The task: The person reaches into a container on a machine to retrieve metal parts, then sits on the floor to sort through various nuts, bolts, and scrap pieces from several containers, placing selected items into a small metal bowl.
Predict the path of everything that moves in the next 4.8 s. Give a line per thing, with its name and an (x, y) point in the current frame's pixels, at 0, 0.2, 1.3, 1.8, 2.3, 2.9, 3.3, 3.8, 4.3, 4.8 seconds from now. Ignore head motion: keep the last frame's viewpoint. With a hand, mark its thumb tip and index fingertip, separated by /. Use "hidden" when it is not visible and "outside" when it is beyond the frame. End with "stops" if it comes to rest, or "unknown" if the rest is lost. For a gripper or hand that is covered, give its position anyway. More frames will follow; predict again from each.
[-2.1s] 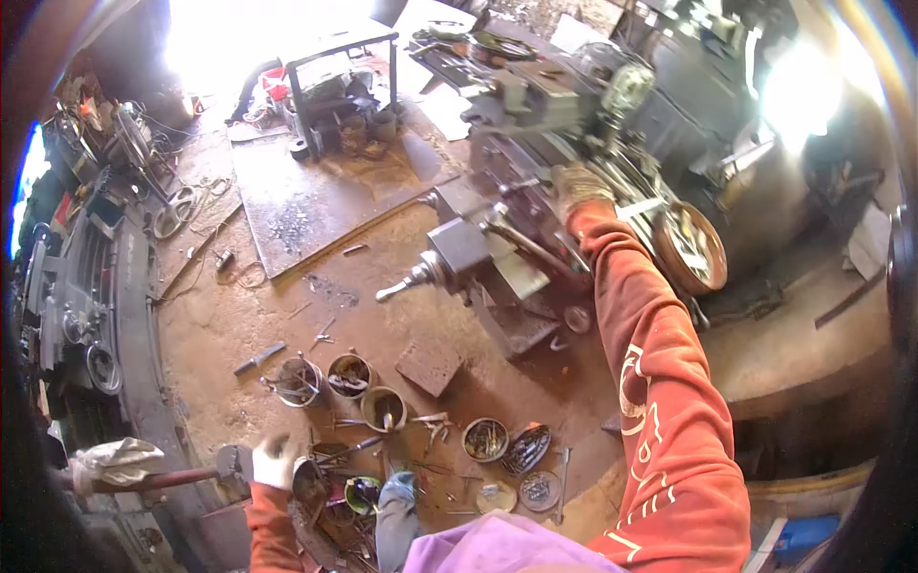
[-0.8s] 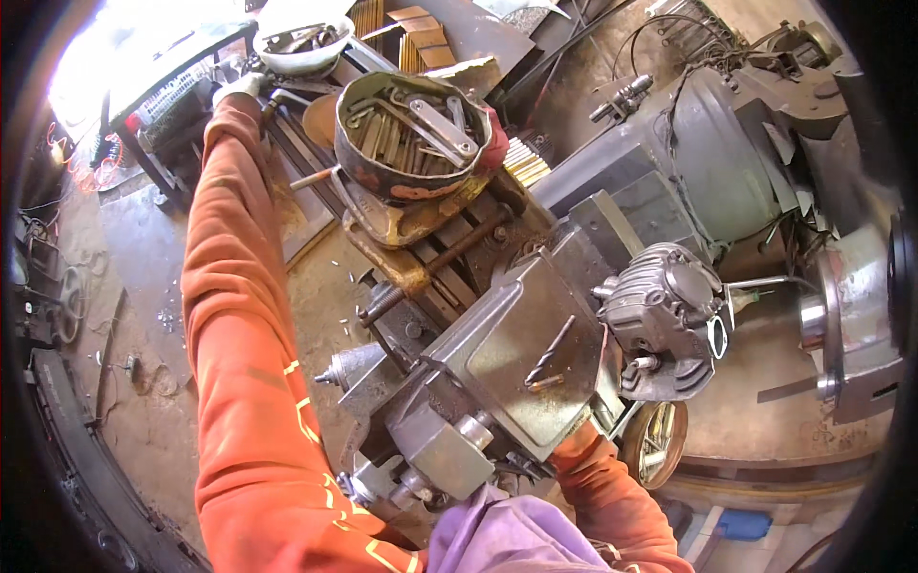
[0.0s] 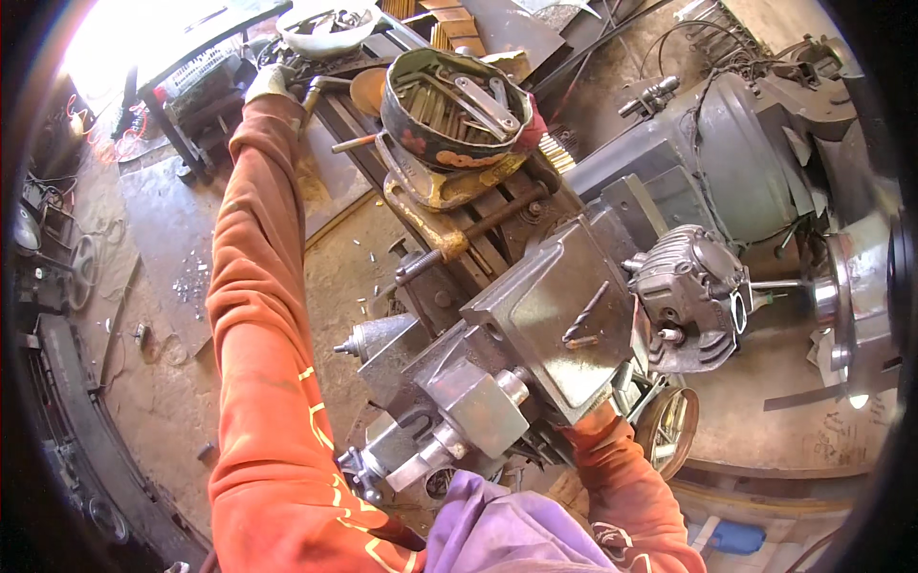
translucent plastic bowl: (328, 26) (331, 34) outside outside outside outside outside (441, 567) outside outside
round metal tray of bolts: (293, 60) (295, 64) outside outside outside outside outside stops
shiny flat metal strip: hidden hidden (228, 554) outside outside (444, 565) (440, 560) (434, 556) (438, 557) (442, 558)
left hand: (307, 88)/(298, 73) (299, 99)/(294, 84) outside outside outside (446, 572)/(448, 572) outside outside outside outside
right hand: (526, 380)/(520, 353) (527, 376)/(521, 350) (483, 486)/(490, 456) outside outside (449, 567)/(447, 564) (451, 561)/(439, 554) (438, 557)/(431, 549) (445, 561)/(431, 569) outside

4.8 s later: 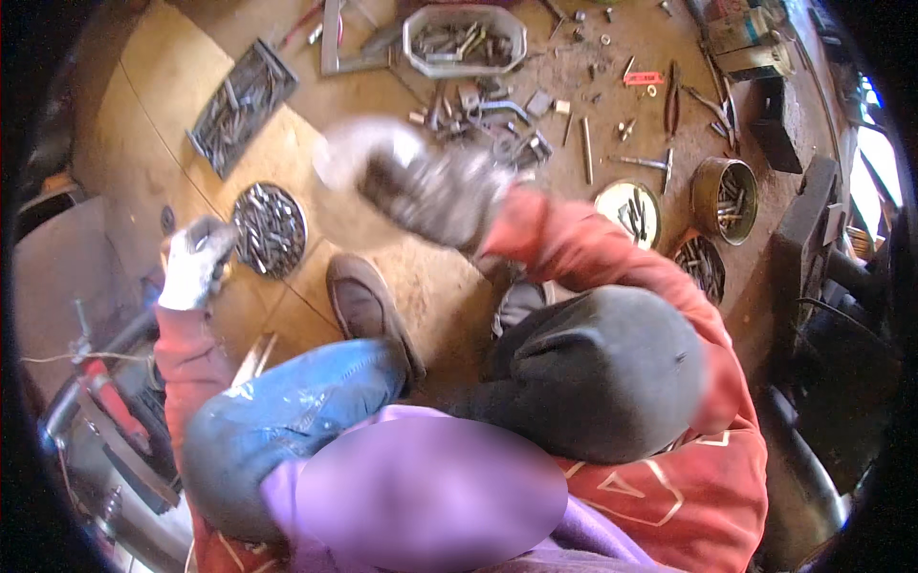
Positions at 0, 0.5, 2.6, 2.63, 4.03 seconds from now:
translucent plastic bowl: (366, 155) (349, 210) (374, 202) stops
left hand: (227, 241)/(225, 248) (263, 204)/(259, 199) (339, 205)/(344, 182) (339, 206)/(343, 183) (390, 203)/(381, 198)
right hand: (379, 217)/(362, 187) (387, 186)/(389, 203) (386, 231)/(375, 193) (384, 233)/(374, 194) (464, 249)/(467, 238)

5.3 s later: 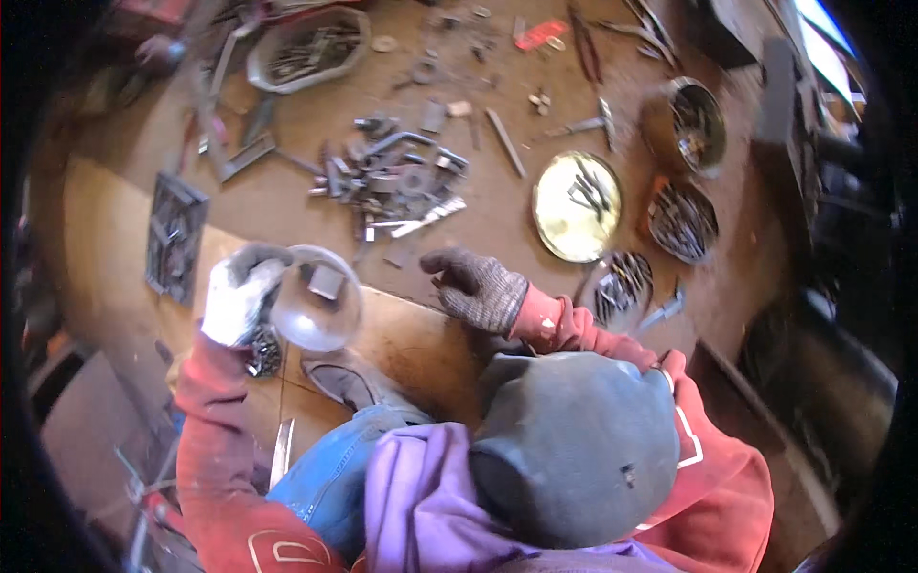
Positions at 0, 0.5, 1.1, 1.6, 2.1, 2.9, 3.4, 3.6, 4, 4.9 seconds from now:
octagonal plastic tub of bolts: (308, 50) (308, 50) (306, 75) (314, 125) (315, 124) (313, 124) (302, 87) stops
left hand: (275, 268)/(285, 262) (278, 200)/(275, 197) (313, 127)/(307, 111) (270, 199)/(267, 180) (257, 142)/(253, 129) (308, 159)/(297, 149) (312, 159)/(307, 151) (346, 188)/(336, 178) (310, 178)/(308, 171) (361, 222)/(345, 225)
right hand: (445, 291)/(431, 269) (542, 245)/(533, 230) (352, 107)/(347, 73) (455, 256)/(443, 212) (461, 237)/(446, 205) (457, 191)/(451, 179) (438, 165)/(434, 151) (408, 152)/(394, 127) (411, 204)/(408, 181) (400, 227)/(392, 211)

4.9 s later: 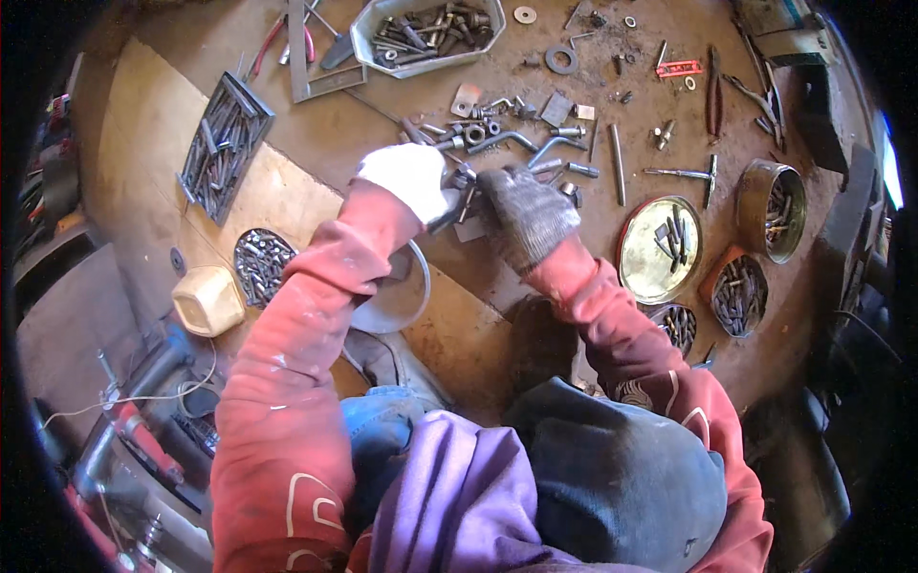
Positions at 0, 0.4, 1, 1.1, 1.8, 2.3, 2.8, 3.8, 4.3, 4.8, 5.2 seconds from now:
left hand: (449, 192)/(429, 188) (450, 185)/(430, 183) (455, 155)/(441, 149) (443, 152)/(429, 145) (453, 147)/(439, 138) (458, 68)/(445, 64) (457, 100)/(445, 96) (439, 61)/(427, 48) (451, 131)/(444, 127) (446, 48)/(436, 42) (497, 112)/(483, 106)
right hand: (490, 211)/(488, 191) (502, 198)/(498, 174) (493, 179)/(500, 170) (500, 141)/(512, 137) (485, 149)/(496, 136) (496, 196)/(495, 180) (593, 106)/(581, 90) (588, 152)/(581, 130) (553, 145)/(553, 140) (558, 181)/(559, 172) (572, 142)/(574, 125)

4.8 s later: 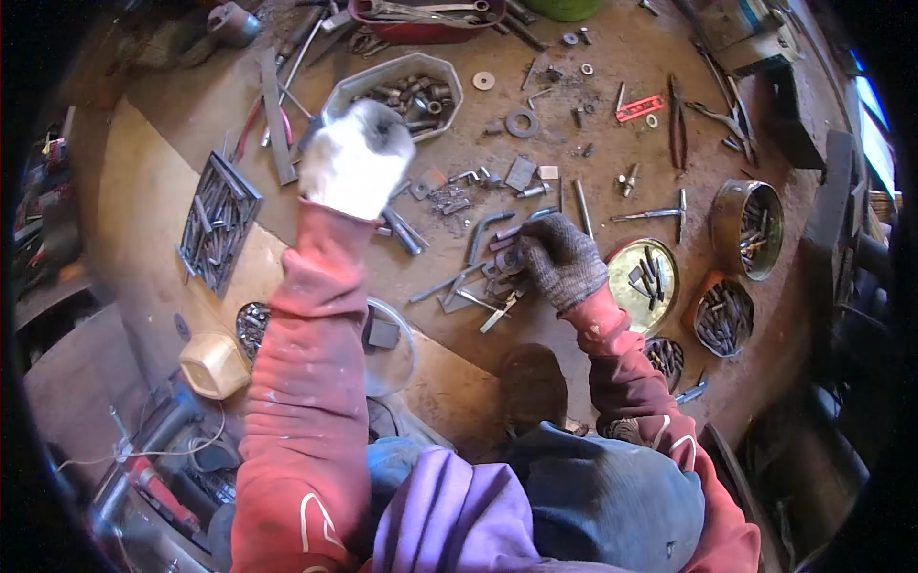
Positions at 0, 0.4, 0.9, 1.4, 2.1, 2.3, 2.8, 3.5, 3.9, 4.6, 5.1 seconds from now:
shiny flat metal strip: (501, 311) (501, 311) (501, 311) (501, 311) (501, 311) (501, 311) (510, 303) (577, 297) (569, 295) hidden hidden
thin metal file: (443, 284) (443, 284) (443, 284) (443, 284) (443, 284) (443, 284) (443, 284) (443, 284) (443, 284) (460, 222) (482, 248)
bent steel rod: (482, 225) (482, 225) (482, 225) (425, 277) (349, 350) (353, 368) hidden hidden hidden hidden hidden
large metal washer: (508, 261) (508, 261) (508, 261) (508, 261) (508, 261) (508, 261) (508, 261) (508, 261) (508, 261) (508, 261) (505, 294)
left hand: (403, 133)/(394, 127) (462, 182)/(449, 176) (384, 115)/(378, 113) (481, 224)/(468, 212) (341, 307)/(327, 292) (379, 297)/(366, 284) (432, 275)/(419, 269) (456, 287)/(453, 274) (445, 309)/(438, 300) (430, 251)/(416, 239) (466, 284)/(453, 278)
right hand: (525, 244)/(526, 234) (535, 203)/(537, 184) (543, 182)/(548, 185) (539, 214)/(547, 203) (414, 375)/(412, 353) (454, 394)/(457, 375) (504, 334)/(492, 311) (609, 286)/(607, 289) (602, 282)/(603, 295) (459, 369)/(453, 332) (522, 274)/(511, 256)

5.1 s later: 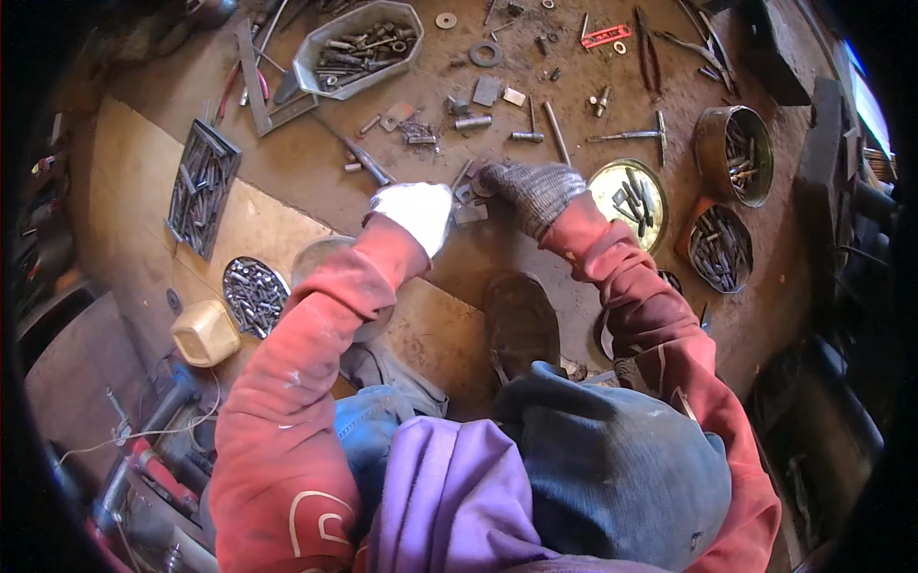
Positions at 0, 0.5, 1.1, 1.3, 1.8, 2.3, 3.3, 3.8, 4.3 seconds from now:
thin metal file: (459, 178) (430, 205) (453, 214) hidden hidden hidden hidden hidden hidden
large metal washer: (482, 215) (482, 249) hidden hidden hidden hidden hidden hidden hidden
left hand: (444, 214)/(432, 210) (404, 214)/(395, 204) (426, 237)/(415, 226) (427, 229)/(422, 221) (420, 220)/(407, 201) (426, 200)/(419, 192) (495, 197)/(477, 190) (483, 190)/(470, 182) (473, 224)/(472, 218)
right hand: (499, 196)/(487, 178) (489, 256)/(483, 250) (471, 249)/(466, 224) (488, 254)/(487, 232) (399, 317)/(378, 303) (484, 170)/(499, 159) (544, 203)/(550, 195) (530, 195)/(532, 195) (418, 89)/(436, 66)

